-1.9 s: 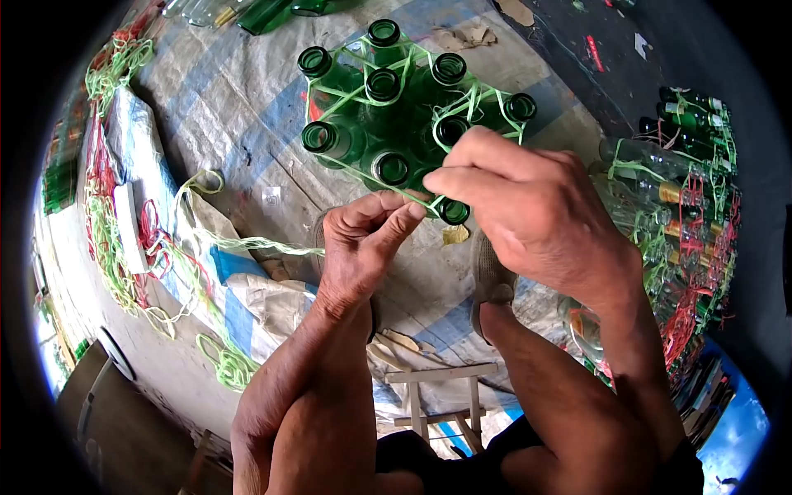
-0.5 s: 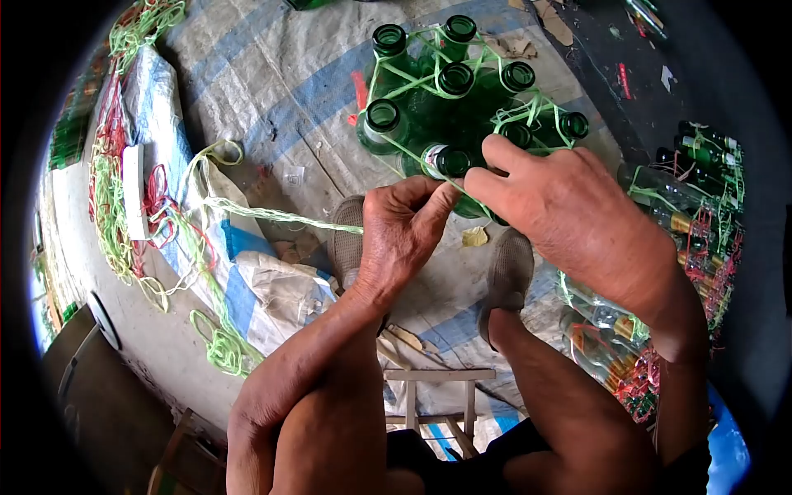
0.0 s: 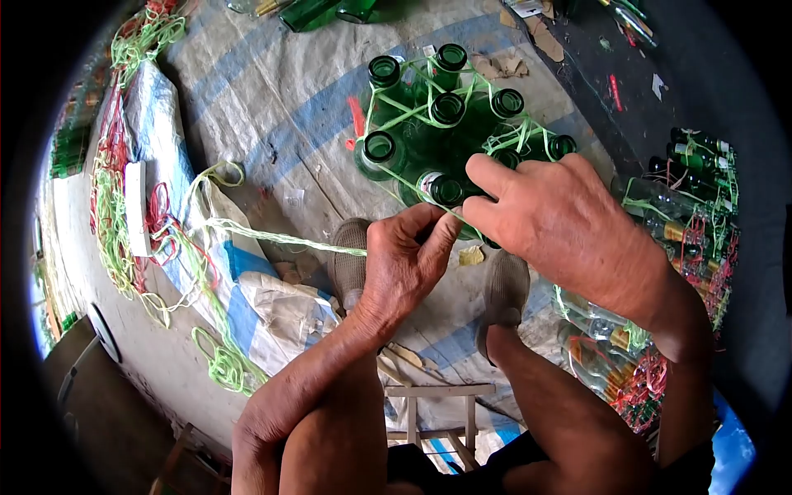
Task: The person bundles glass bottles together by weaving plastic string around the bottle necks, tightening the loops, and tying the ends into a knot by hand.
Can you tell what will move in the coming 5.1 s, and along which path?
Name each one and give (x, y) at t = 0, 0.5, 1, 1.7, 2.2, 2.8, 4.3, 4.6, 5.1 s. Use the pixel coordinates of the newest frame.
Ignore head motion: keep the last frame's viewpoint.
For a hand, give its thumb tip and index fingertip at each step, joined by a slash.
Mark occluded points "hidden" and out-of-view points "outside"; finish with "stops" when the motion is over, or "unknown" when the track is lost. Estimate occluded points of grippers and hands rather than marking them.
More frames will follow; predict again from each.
light green plastic string: (450, 213) (489, 203) (497, 187) (485, 189) (464, 207) (465, 215) (418, 193) (410, 193) (393, 176)
left hand: (464, 217)/(448, 239) (467, 217)/(458, 227) (468, 219)/(459, 230) (458, 222)/(455, 229) (438, 224)/(437, 228) (435, 246)/(430, 240) (398, 202)/(390, 192) (397, 199)/(395, 196) (396, 183)/(394, 192)
right hand: (513, 218)/(510, 216) (546, 194)/(560, 184) (543, 143)/(554, 137) (517, 127)/(522, 123) (483, 239)/(498, 164) (488, 221)/(500, 157) (492, 222)/(498, 158) (487, 224)/(493, 167) (461, 177)/(418, 172)

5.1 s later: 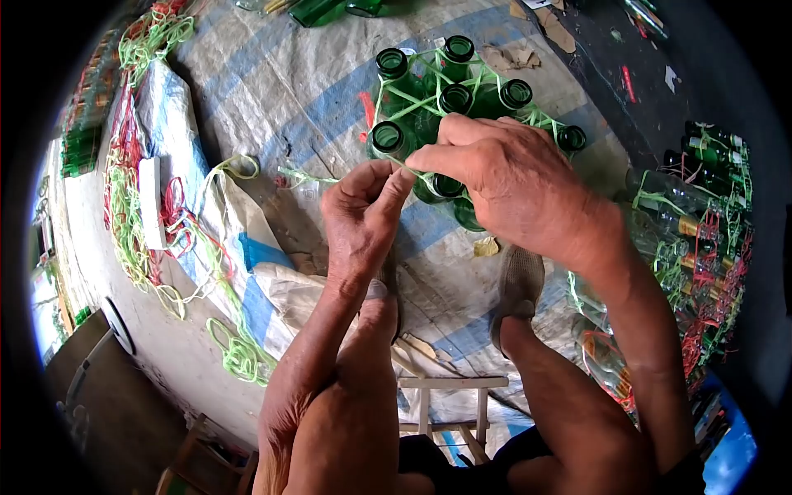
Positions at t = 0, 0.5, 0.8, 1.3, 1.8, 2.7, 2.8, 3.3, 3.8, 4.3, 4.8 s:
bundle of green glass bottles: (460, 114) (460, 114) (460, 114) (460, 114) (460, 114) (460, 114) (460, 114) (460, 114) (474, 139) (464, 194) (470, 242)
light green plastic string: (405, 165) (405, 163) (419, 164) (452, 156) (458, 135) (435, 132) (434, 134) (425, 148) stops
left hand: (408, 173)/(406, 182) (409, 157)/(404, 187) (412, 158)/(410, 181) (420, 161)/(417, 181) (423, 163)/(424, 169) (412, 171)/(414, 173) (407, 176)/(410, 178) (385, 170)/(362, 125) (386, 176)/(383, 130) (405, 252)/(390, 228) (423, 316)/(407, 295)
right hand: (472, 166)/(430, 160) (469, 164)/(422, 159) (470, 157)/(450, 146) (489, 139)/(505, 131) (497, 87)/(514, 84) (462, 70)/(464, 60) (469, 68)/(473, 60) (494, 244)/(515, 221) (507, 243)/(527, 234) (527, 258)/(540, 250) (540, 307)/(545, 304)

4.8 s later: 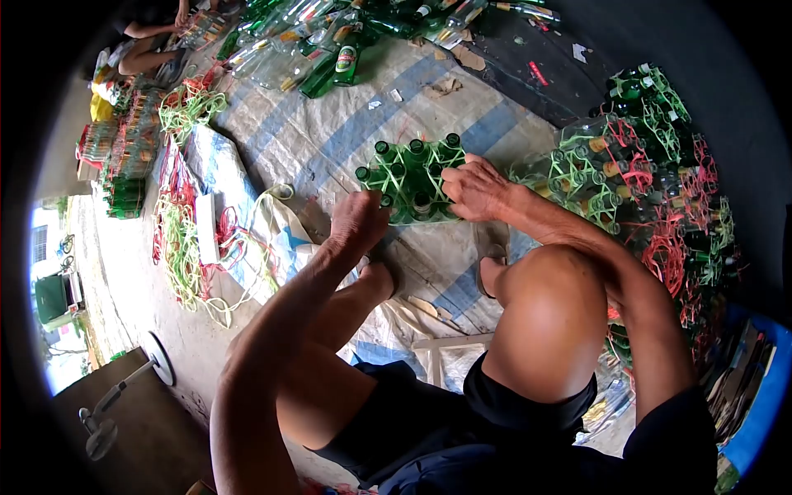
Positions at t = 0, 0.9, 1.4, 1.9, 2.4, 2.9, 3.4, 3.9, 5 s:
bundle of green glass bottles: (412, 181) (425, 194) stops
light green plastic string: (394, 173) (394, 195) (396, 197) (400, 201) (402, 203) (402, 204) (404, 206) (405, 206) (414, 209)
left hand: (386, 211)/(378, 204) (396, 225)/(387, 221) (401, 230)/(381, 212) (398, 234)/(394, 237) (398, 234)/(396, 235) (401, 234)/(400, 233) (403, 235)/(401, 232) stops
right hand: (458, 201)/(460, 198) (556, 278)/(569, 258) (537, 274)/(545, 257) (534, 268)/(544, 249) (531, 264)/(541, 246) (535, 262)/(543, 250) (539, 263)/(547, 249) (540, 266)/(549, 252) (414, 239)/(420, 246)

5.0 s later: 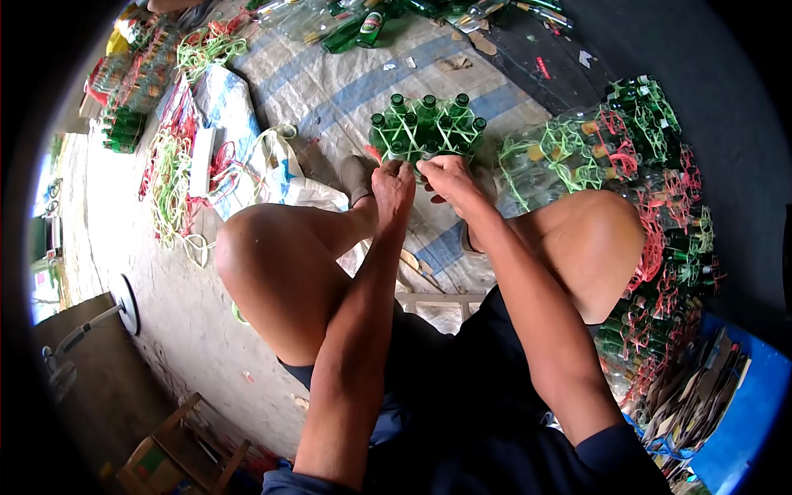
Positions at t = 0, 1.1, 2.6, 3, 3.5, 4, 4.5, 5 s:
light green plastic string: (413, 156) (413, 142) (421, 177) (421, 178) (417, 181) (418, 184) stops
left hand: (405, 166)/(407, 166) (407, 157)/(416, 145) (419, 175)/(420, 181) (419, 181)/(428, 186) (411, 184)/(413, 188) (410, 187)/(418, 191) (413, 189)/(408, 197) (416, 195)/(421, 198)
right hand: (416, 163)/(419, 175) (421, 155)/(419, 163) (430, 189)/(427, 199) (424, 186)/(418, 199) (422, 197)/(421, 205) (422, 195)/(410, 210) (423, 201)/(421, 208) (423, 203)/(414, 212)

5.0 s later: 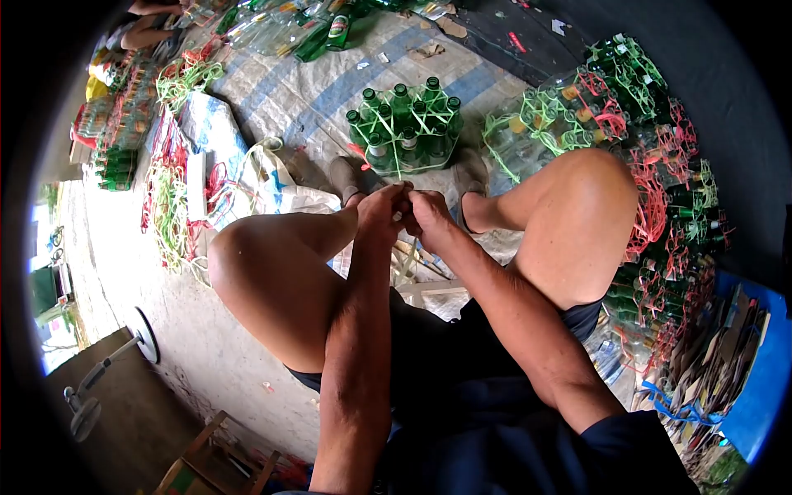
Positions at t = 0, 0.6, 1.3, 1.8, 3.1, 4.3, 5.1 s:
left hand: (400, 184)/(405, 186) (397, 183)/(401, 186) (397, 186)/(400, 188) (402, 190)/(407, 190) (398, 194)/(390, 198) (392, 193)/(387, 193) (390, 188)/(392, 191)

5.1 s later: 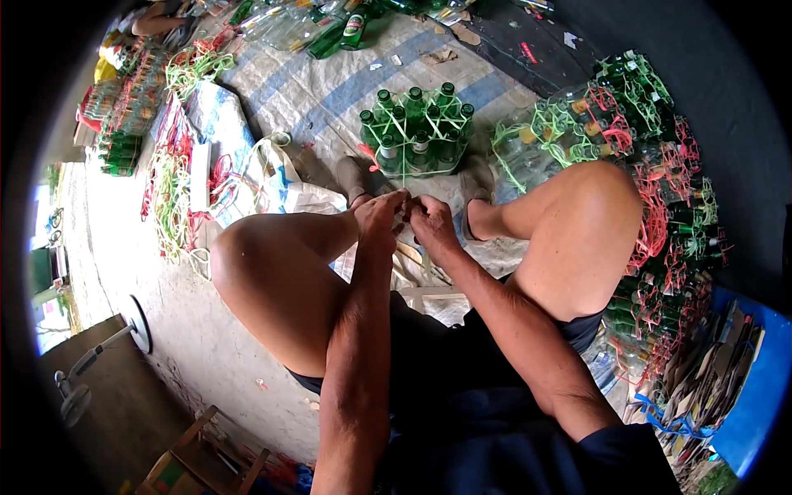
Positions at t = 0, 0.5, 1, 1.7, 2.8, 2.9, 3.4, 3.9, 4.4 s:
light green plastic string: (406, 187) (403, 185) (407, 187) (401, 175) (414, 105) (419, 104) (410, 116) (400, 121) (401, 124)
left hand: (400, 190)/(401, 194) (396, 190)/(397, 195) (400, 191)/(402, 201) (391, 184)/(398, 184) (402, 137)/(399, 134) stops
right hand: (409, 202)/(407, 210) (406, 200)/(406, 205) (407, 198)/(400, 209) (400, 189)/(400, 195) (417, 88)/(417, 94) (427, 93)/(428, 100) (428, 114)/(428, 119) (418, 117)/(419, 117) (418, 127)/(418, 124)

